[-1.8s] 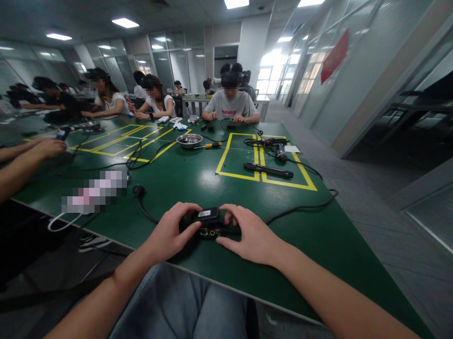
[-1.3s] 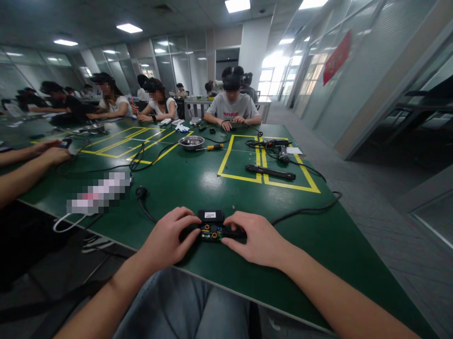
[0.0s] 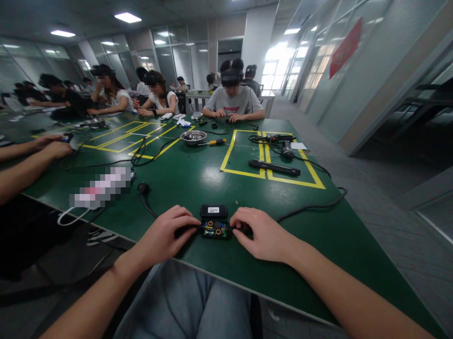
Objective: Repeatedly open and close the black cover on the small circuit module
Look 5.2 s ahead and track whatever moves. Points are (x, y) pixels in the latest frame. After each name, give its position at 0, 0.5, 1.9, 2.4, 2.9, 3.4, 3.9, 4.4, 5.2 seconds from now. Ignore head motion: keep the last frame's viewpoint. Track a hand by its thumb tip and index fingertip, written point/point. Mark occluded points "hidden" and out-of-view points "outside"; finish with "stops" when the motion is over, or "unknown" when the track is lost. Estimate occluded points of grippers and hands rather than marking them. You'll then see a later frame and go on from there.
black cover with white label: (214, 211) (214, 211) (218, 225) (223, 227) (225, 226) (225, 226) (225, 226) (221, 222) (214, 205)
small corded circuit module: (215, 230) (216, 230) (219, 232) (222, 233) (224, 232) (225, 232) (224, 232) (221, 230) (217, 226)
left hand: (194, 228)/(202, 227) (196, 228)/(204, 230) (207, 229)/(220, 225) (218, 234)/(226, 227) (218, 233)/(223, 228) (219, 233)/(224, 230) (219, 234)/(224, 228) (221, 226)/(228, 225) (214, 208)/(217, 203)
right hand: (235, 232)/(233, 234) (234, 232)/(233, 235) (236, 231)/(236, 232) (225, 235)/(223, 224) (225, 237)/(225, 225) (225, 239)/(227, 228) (226, 240)/(229, 227) (225, 237)/(230, 227) (230, 231)/(230, 225)

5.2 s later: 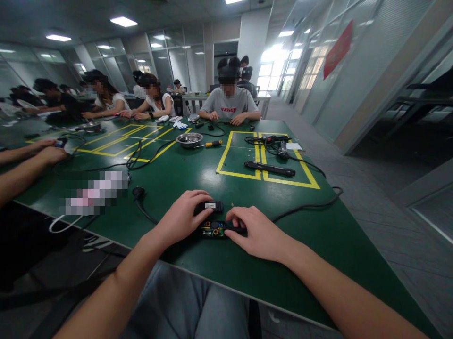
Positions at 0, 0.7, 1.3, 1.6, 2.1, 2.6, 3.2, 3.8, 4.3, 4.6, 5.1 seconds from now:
black cover with white label: (210, 207) (210, 207) (210, 207) (210, 207) (212, 215) (216, 226) stops
left hand: (210, 210)/(213, 206) (200, 227)/(207, 221) (191, 224)/(196, 230) (197, 215)/(203, 218) (210, 219)/(219, 211) (213, 234)/(225, 226) (215, 234)/(224, 230) (217, 234)/(226, 231) (215, 236)/(224, 227) stops
right hand: (226, 234)/(227, 227) (228, 231)/(225, 227) (232, 229)/(233, 233) (232, 229)/(233, 232) (235, 234)/(234, 233) (228, 236)/(224, 226) stops

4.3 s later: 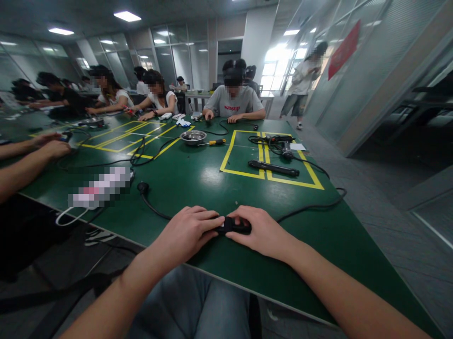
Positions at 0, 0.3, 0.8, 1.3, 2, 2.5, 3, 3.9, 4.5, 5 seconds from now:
black cover with white label: (222, 224) (222, 224) (222, 224) (222, 223) (216, 204) (216, 205) (216, 205) (216, 205) (215, 204) (220, 224)
left hand: (219, 233)/(228, 225) (219, 233)/(229, 223) (219, 233)/(229, 222) (219, 232)/(229, 225) (213, 210)/(214, 207) (204, 227)/(207, 217) (207, 228)/(210, 218) (195, 223)/(197, 231) (213, 211)/(219, 201) (215, 232)/(227, 222)
right hand: (228, 235)/(229, 226) (228, 235)/(229, 226) (227, 235)/(229, 227) (226, 234)/(227, 227) (228, 231)/(229, 222) (226, 233)/(224, 221) (226, 234)/(223, 222) (236, 228)/(238, 232) (236, 228)/(235, 225) (231, 237)/(227, 223)

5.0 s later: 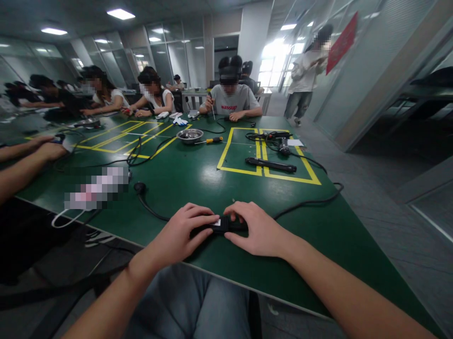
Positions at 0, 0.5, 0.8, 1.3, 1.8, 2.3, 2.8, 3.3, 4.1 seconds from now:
black cover with white label: (217, 222) (218, 222) (218, 222) (218, 223) (213, 219) (210, 205) stops
left hand: (213, 229)/(224, 220) (215, 229)/(225, 220) (214, 229)/(224, 222) (214, 230)/(223, 220) (212, 222)/(218, 215) (204, 212)/(206, 208) (204, 230)/(207, 219) (194, 223)/(200, 225) (205, 208)/(212, 203)
right hand: (229, 235)/(224, 221) (224, 233)/(225, 224) (224, 233)/(224, 223) (225, 233)/(224, 224) (223, 233)/(226, 221) (228, 229)/(225, 223) (226, 233)/(223, 221) (234, 228)/(230, 226) (236, 227)/(235, 227)

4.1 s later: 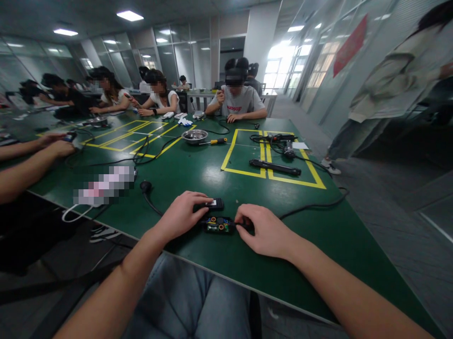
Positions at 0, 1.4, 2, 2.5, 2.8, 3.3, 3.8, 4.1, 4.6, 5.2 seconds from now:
black cover with white label: (212, 203) (222, 222) (222, 222) (223, 222) (223, 223) (222, 223) (222, 222) (222, 222) (222, 223) (210, 205)
left hand: (208, 209)/(216, 203) (217, 230)/(227, 222) (218, 231)/(227, 221) (218, 231)/(227, 221) (218, 231)/(226, 222) (217, 231)/(225, 222) (217, 231)/(224, 222) (217, 231)/(224, 221) (216, 230)/(225, 221) (206, 210)/(209, 203)
right hand: (238, 228)/(238, 228) (229, 232)/(225, 222) (229, 233)/(226, 222) (230, 233)/(226, 222) (229, 233)/(226, 223) (230, 233)/(226, 222) (229, 233)/(226, 222) (230, 233)/(226, 221) (229, 233)/(225, 221) (233, 230)/(233, 220)

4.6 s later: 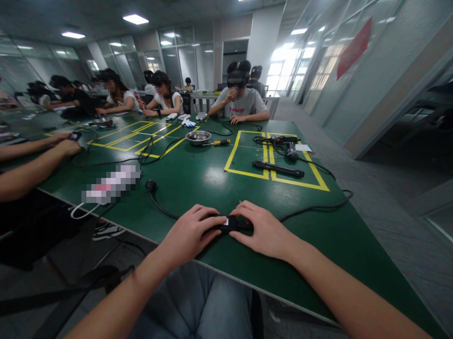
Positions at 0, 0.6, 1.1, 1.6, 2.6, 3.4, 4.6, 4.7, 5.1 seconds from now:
black cover with white label: (225, 222) (213, 204) (214, 206) (214, 206) (226, 222) (224, 222) (214, 207) stops
left hand: (220, 230)/(228, 220) (210, 210)/(213, 203) (211, 229)/(215, 216) (204, 223)/(208, 218) (219, 229)/(230, 220) (219, 230)/(228, 222) (207, 208)/(209, 209) (204, 207)/(207, 209) (209, 231)/(214, 217)
right hand: (232, 232)/(229, 221) (236, 230)/(237, 220) (232, 234)/(230, 223) (239, 227)/(235, 223) (242, 231)/(241, 225) (231, 233)/(232, 224) (236, 230)/(234, 219) (235, 231)/(233, 219) (232, 235)/(230, 223)

